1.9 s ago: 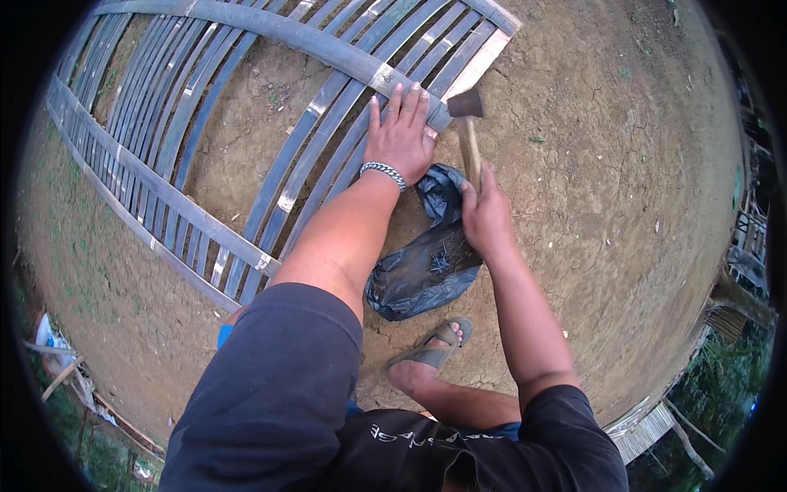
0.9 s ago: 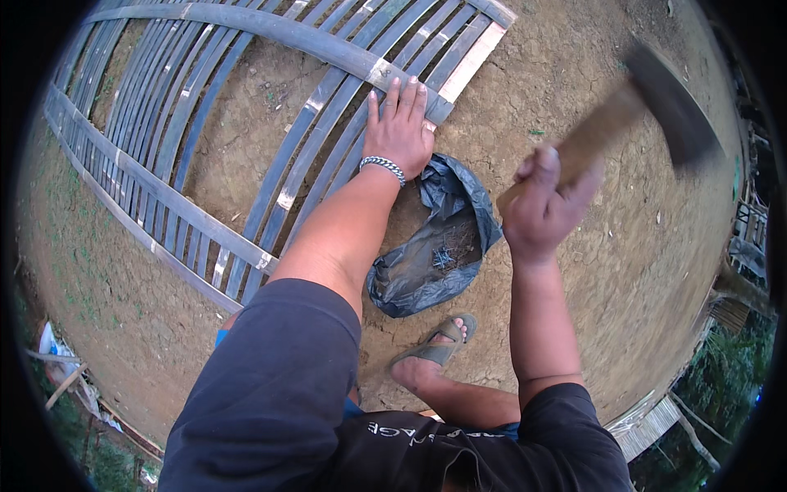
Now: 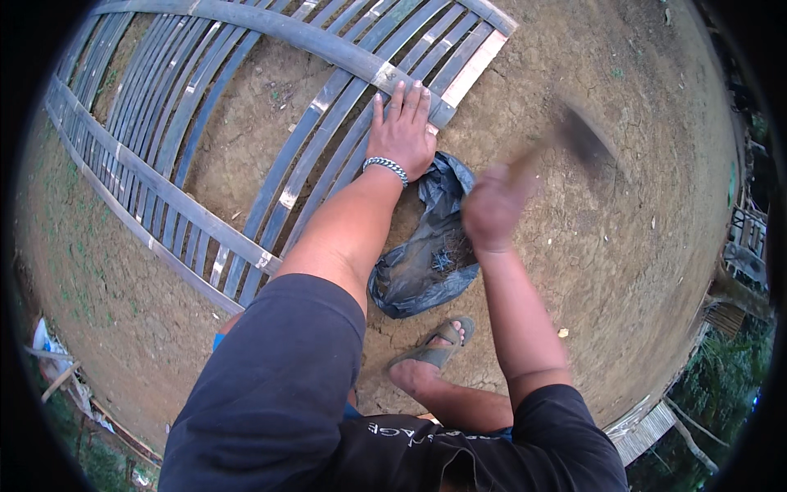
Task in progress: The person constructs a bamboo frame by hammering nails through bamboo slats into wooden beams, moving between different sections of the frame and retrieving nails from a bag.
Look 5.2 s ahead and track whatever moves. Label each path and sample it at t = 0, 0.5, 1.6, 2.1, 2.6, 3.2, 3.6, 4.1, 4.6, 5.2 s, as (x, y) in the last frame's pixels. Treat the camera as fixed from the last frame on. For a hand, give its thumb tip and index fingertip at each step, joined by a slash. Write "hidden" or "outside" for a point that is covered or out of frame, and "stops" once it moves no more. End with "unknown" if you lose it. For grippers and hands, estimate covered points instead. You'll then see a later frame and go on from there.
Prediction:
wooden-handled hatchet: (541, 154) (474, 145) (500, 328) (493, 339) (494, 326) (497, 324) (498, 327) (504, 252) (472, 142) (462, 143)
small metal nail: hidden hidden hidden hidden (411, 227) (412, 159) (428, 111) stops
left hand: (425, 129)/(421, 90) (421, 127)/(418, 88) (427, 253)/(424, 243) (428, 258)/(420, 255) (407, 226)/(401, 223) (412, 160)/(408, 159) (426, 112)/(419, 108) (431, 114)/(426, 111) stops
right hand: (489, 167)/(500, 152) (474, 183)/(486, 170) (489, 354)/(496, 342) (479, 360)/(482, 354) (483, 349)/(487, 340) (486, 346)/(490, 337) (488, 351)/(492, 341) (497, 283)/(505, 260) (472, 186)/(486, 159) (470, 184)/(478, 156)

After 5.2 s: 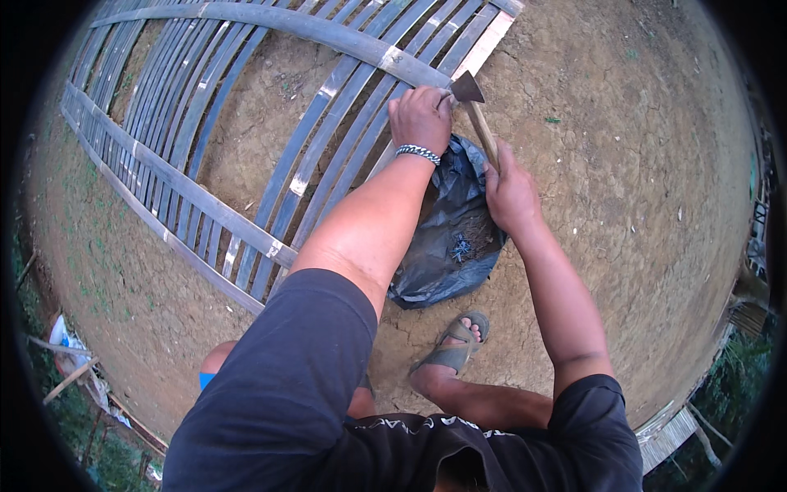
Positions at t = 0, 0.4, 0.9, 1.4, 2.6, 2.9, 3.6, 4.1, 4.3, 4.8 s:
wooden-handled hatchet: (481, 124) (484, 119) (506, 113) (496, 116) (583, 162) (581, 125) (538, 110) (518, 145) (521, 136) (621, 308)
left hand: (450, 100)/(446, 98) (448, 101)/(445, 99) (446, 100)/(442, 96) (431, 41)/(413, 11) (429, 42)/(417, 12) (428, 42)/(416, 12) (428, 42)/(417, 13) (430, 42)/(419, 13) (432, 40)/(421, 10) (319, 158)/(291, 118)
right hand: (491, 167)/(498, 138) (494, 162)/(503, 132) (505, 157)/(517, 126) (493, 158)/(508, 122) (511, 163)/(524, 140) (511, 155)/(517, 138) (513, 155)/(518, 150) (494, 164)/(507, 142) (518, 179)/(532, 155) (614, 339)/(627, 321)

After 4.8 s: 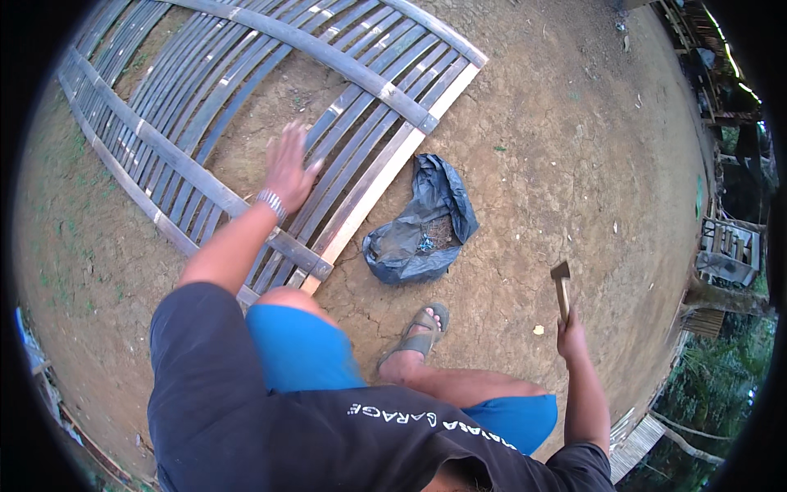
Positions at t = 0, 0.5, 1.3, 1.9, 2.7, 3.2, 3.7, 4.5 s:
wooden-handled hatchet: (563, 295) (489, 274) (474, 287) (480, 289) (481, 294) (481, 294) (470, 289) (394, 283)
small metal nail: hidden hidden hidden hidden hidden (415, 227) (368, 252) (315, 270)
left hand: (321, 161)/(303, 126) (313, 321)/(292, 287) (289, 349)/(260, 333) (311, 284)/(306, 270) (422, 235)/(420, 229) (413, 224)/(412, 221) (367, 253)/(363, 236) (314, 274)/(312, 270)
right hand: (561, 321)/(570, 305) (503, 301)/(505, 281) (461, 287)/(463, 286) (464, 296)/(464, 299) (465, 303)/(470, 305) (465, 303)/(468, 306) (456, 286)/(461, 286) (389, 309)/(395, 303)

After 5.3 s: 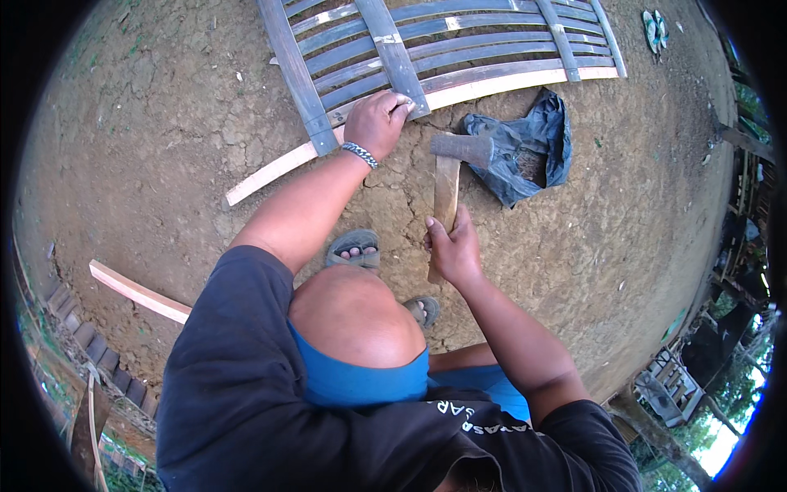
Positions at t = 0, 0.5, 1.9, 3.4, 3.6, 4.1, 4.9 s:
wooden-handled hatchet: (448, 191) (449, 188) (456, 122) (465, 111) (558, 143) (465, 133) (550, 174)
right hand: (429, 220)/(437, 215) (431, 218)/(439, 213) (465, 161)/(469, 130) (479, 148)/(481, 119) (478, 143)/(492, 110) (469, 154)/(473, 124) (485, 142)/(486, 122)

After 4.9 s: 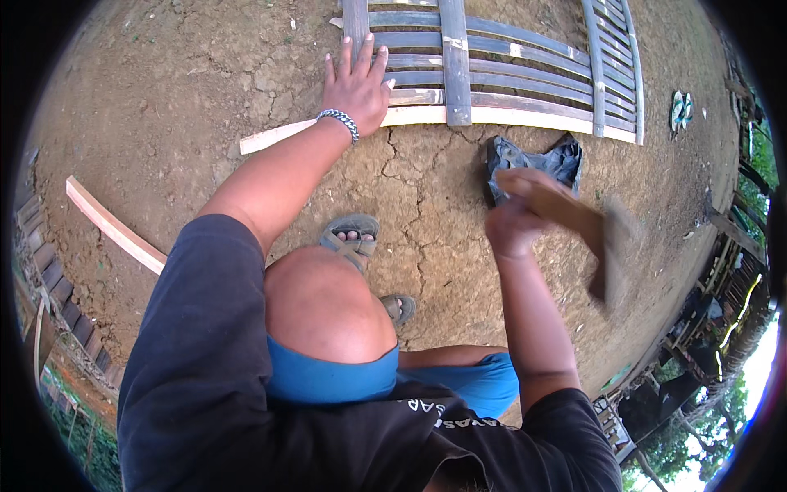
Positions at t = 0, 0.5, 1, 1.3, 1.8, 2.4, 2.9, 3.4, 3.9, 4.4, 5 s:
wooden-handled hatchet: (568, 214) (480, 149) (462, 235) (448, 237) (440, 235) (479, 232) (550, 179) (502, 181) (529, 182) (566, 174) (628, 342)
black plastic bag of nails: (539, 166) (539, 166) (539, 166) (539, 166) (539, 166) (539, 166) (523, 184) (522, 183) (510, 187) (537, 181) (606, 425)
long pale wooden beam: (151, 257) (151, 257) (151, 257) (151, 257) (151, 257) (151, 257) (151, 257) (151, 257) (151, 257) (179, 310) (117, 488)
right hand: (520, 169)/(526, 151) (488, 185)/(499, 164) (446, 261)/(456, 257) (436, 269)/(450, 265) (430, 269)/(445, 263) (476, 252)/(487, 248) (535, 203)/(542, 196) (483, 207)/(507, 201) (515, 210)/(533, 200) (552, 199)/(562, 192) (603, 389)/(614, 371)

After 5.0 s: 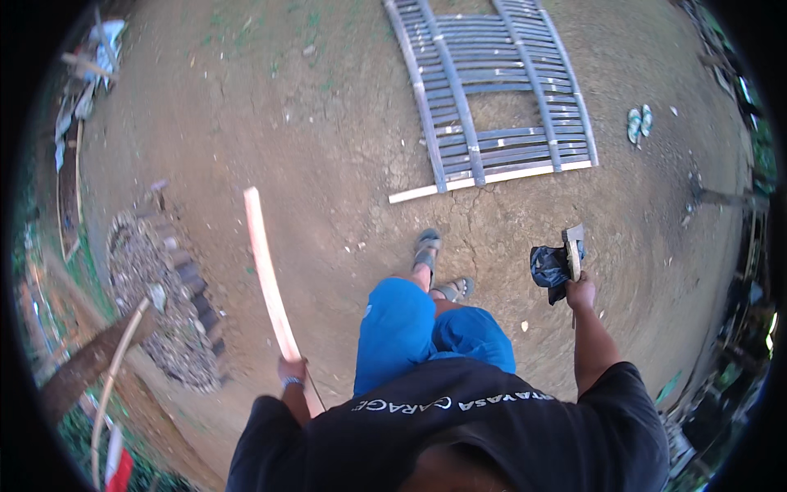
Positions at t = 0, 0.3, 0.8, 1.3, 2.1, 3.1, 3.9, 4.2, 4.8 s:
wooden-handled hatchet: (574, 256) (556, 266) (419, 175) outside outside outside outside outside outside
black plastic bag of nails: (552, 269) (528, 280) (367, 184) outside outside outside outside outside outside
long pale wooden beam: (290, 353) (231, 345) (104, 166) (109, 55) hidden hidden hidden hidden hidden
left hand: (305, 360)/(287, 358) (266, 357)/(253, 350) (151, 187)/(145, 177) (151, 122)/(148, 122) outside unknown
right hand: (570, 282)/(577, 276) (549, 301)/(557, 294) (410, 217)/(426, 212) (344, 7)/(359, 11) outside outside outside outside unknown

